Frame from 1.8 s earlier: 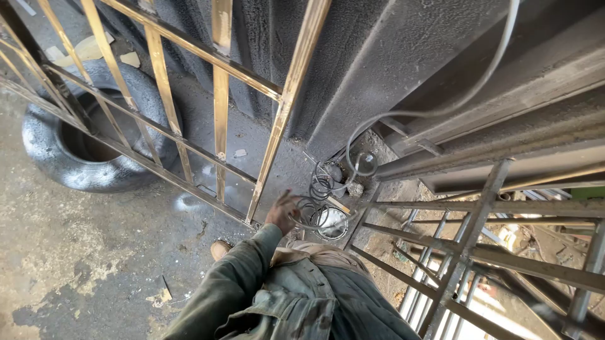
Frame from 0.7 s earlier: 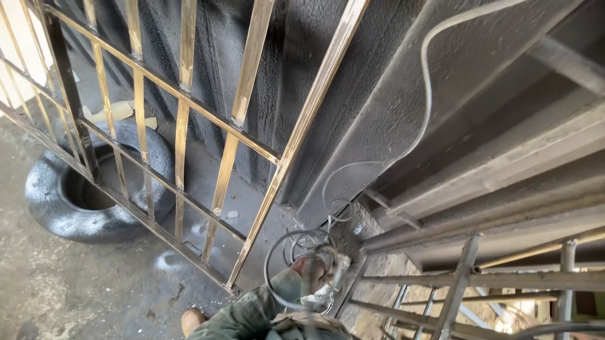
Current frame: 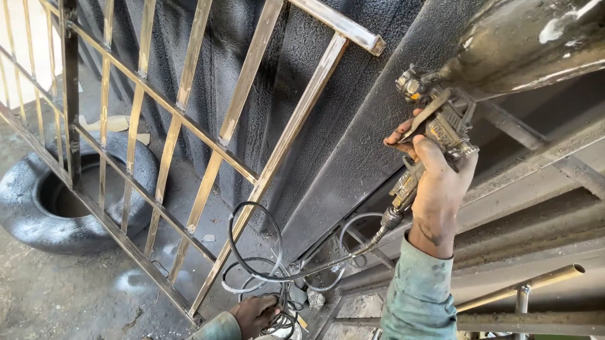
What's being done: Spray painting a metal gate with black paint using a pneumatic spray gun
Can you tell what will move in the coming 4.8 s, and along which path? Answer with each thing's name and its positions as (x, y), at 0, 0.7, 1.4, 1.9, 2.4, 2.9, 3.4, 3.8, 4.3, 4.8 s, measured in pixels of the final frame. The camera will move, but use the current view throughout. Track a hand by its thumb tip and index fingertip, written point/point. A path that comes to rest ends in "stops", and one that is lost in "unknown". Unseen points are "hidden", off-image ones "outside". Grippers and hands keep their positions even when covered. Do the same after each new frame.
metal spray gun with paint cup: (458, 94) (461, 96) (457, 91) (466, 94) (438, 98) (431, 101) (402, 135) (401, 144) (420, 125) (375, 164)
coiled black air hose: (269, 274) (264, 273) (267, 269) (261, 273) (260, 271) (245, 272) (238, 277) (234, 281) (226, 281) (222, 289)
left hand: (277, 309)/(268, 315) (275, 307)/(267, 313) (272, 302)/(269, 309) (269, 299)/(266, 307) (266, 297)/(262, 307) (256, 294)/(261, 293) (247, 296)/(249, 293) (245, 295)/(247, 295) (236, 294)/(241, 296) (238, 294)/(235, 304)
right hand: (418, 139)/(417, 116) (419, 143)/(430, 128) (413, 138)/(417, 121) (430, 140)/(438, 124) (405, 145)/(399, 129) (396, 146)/(395, 124) (374, 175)/(370, 160) (373, 184)/(370, 167) (389, 163)/(390, 144) (351, 205)/(349, 191)

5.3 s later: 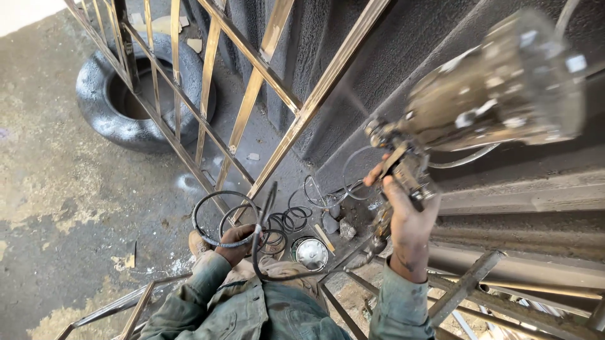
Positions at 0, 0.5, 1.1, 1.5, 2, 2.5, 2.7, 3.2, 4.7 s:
metal spray gun with paint cup: (425, 132) (468, 106) (382, 157) (338, 181) (374, 170) (326, 197) (316, 202) (299, 215) (276, 228)
coiled black air hose: (251, 225) (237, 231) (212, 240) (217, 244) (232, 250) (226, 264) (226, 262) (230, 261) (222, 279)
left hand: (262, 234)/(263, 237) (245, 243)/(248, 245) (219, 252)/(220, 254) (224, 261)/(224, 260) (239, 285)/(244, 278) (245, 279)/(244, 279) (248, 273)/(246, 275) (242, 266)/(242, 266) (233, 283)/(230, 286)
right hand: (386, 179)/(388, 159) (422, 149)/(430, 124) (346, 194)/(350, 176) (316, 213)/(318, 201) (347, 194)/(355, 176) (302, 224)/(304, 212) (293, 229)/(295, 217) (283, 241)/(286, 231) (266, 252)/(276, 253)

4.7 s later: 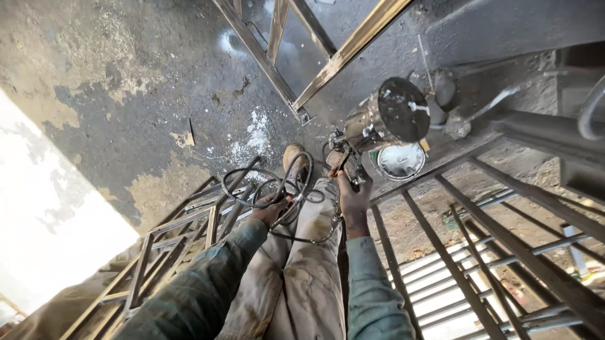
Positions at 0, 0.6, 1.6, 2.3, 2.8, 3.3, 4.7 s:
metal spray gun with paint cup: (361, 134) (338, 129) (351, 138) (350, 142) (352, 142) (344, 155) (322, 146)
coiled black air hose: (279, 189) (270, 190) (272, 195) (269, 197) (269, 198) (260, 195) (251, 193)
left hand: (293, 197)/(290, 198) (283, 199)/(282, 196) (283, 208)/(283, 205) (282, 210)/(282, 205) (280, 210)/(281, 206) (275, 209)/(274, 204) (266, 206)/(266, 201)
right hand: (341, 173)/(356, 172) (328, 165)/(326, 162) (331, 174)/(330, 173) (325, 174)/(324, 173) (330, 175)/(331, 171) (321, 185)/(328, 179) (303, 176)/(302, 177)

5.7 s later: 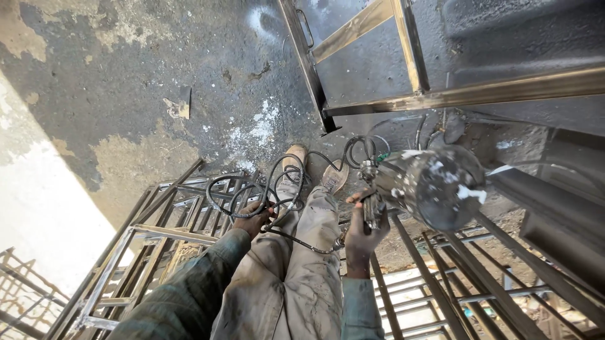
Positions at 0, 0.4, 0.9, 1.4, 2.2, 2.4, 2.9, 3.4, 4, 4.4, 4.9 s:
metal spray gun with paint cup: (397, 184) (462, 225) (452, 222) (356, 160) (326, 148) (388, 178) outside outside hidden hidden hidden
coiled black air hose: (263, 194) (272, 193) (270, 196) (259, 196) (257, 200) (272, 192) (305, 191) (334, 185) (358, 168) (412, 141) hidden
left hand: (276, 210)/(274, 205) (281, 207)/(283, 204) (279, 208)/(280, 206) (269, 211)/(266, 207) (270, 215)/(267, 212) (281, 211)/(280, 210) (305, 229)/(309, 221) (318, 228)/(320, 210) (340, 240)/(337, 217) (396, 240)/(374, 215) (579, 170)/(589, 129)
right hand: (357, 205)/(362, 203) (399, 231)/(430, 219) (388, 228)/(411, 215) (331, 193)/(336, 187) (313, 192)/(318, 186) (351, 216)/(354, 210) outside/(527, 319) outside unknown

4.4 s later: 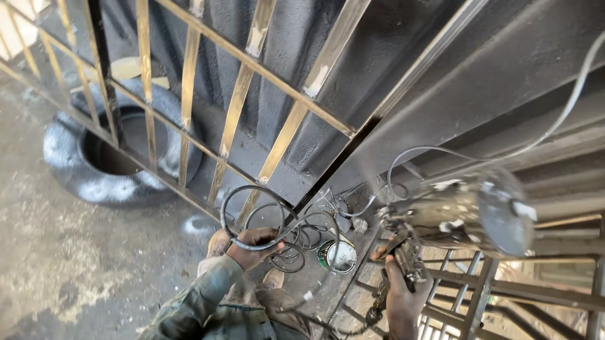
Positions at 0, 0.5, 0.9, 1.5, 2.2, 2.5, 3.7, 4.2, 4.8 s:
metal spray gun with paint cup: (425, 219) (477, 181) (503, 158) (516, 134) (579, 76) outside outside outside outside
coiled black air hose: (274, 227) (282, 191) (281, 180) (291, 181) (282, 175) (283, 175) (265, 164) (241, 151) (217, 163)
left hand: (284, 244)/(280, 245) (284, 218)/(285, 213) (285, 199)/(281, 203) (295, 205)/(289, 207) (288, 193)/(282, 201) (289, 194)/(286, 200) (268, 182)/(263, 193) (243, 173)/(237, 189) (210, 174)/(223, 176)
right hand: (389, 256)/(390, 247) (416, 221)/(435, 212) (424, 198)/(437, 183) (448, 192)/(447, 176) (497, 139)/(497, 121) (525, 124)/(539, 99) (391, 55)/(435, 30) outside (452, 14)/(490, 15)

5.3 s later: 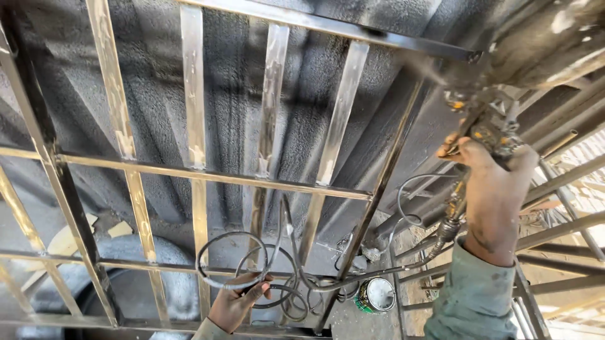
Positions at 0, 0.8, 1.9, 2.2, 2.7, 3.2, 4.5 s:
metal spray gun with paint cup: (492, 90) (371, 34) (515, 15) outside outside outside (392, 143)
coiled black air hose: (260, 269) (201, 257) (267, 248) (223, 245) (184, 244) (180, 242) (202, 256)
left hand: (263, 282)/(271, 285) (202, 275)/(214, 273) (268, 279)/(274, 283) (229, 271)/(238, 274) (188, 270)/(197, 275) (180, 262)/(193, 262) (204, 268)/(201, 277)
right hand: (465, 143)/(497, 146) (350, 98)/(350, 90) (492, 36)/(480, 51) outside outside (322, 1)/(309, 3) (380, 171)/(374, 166)

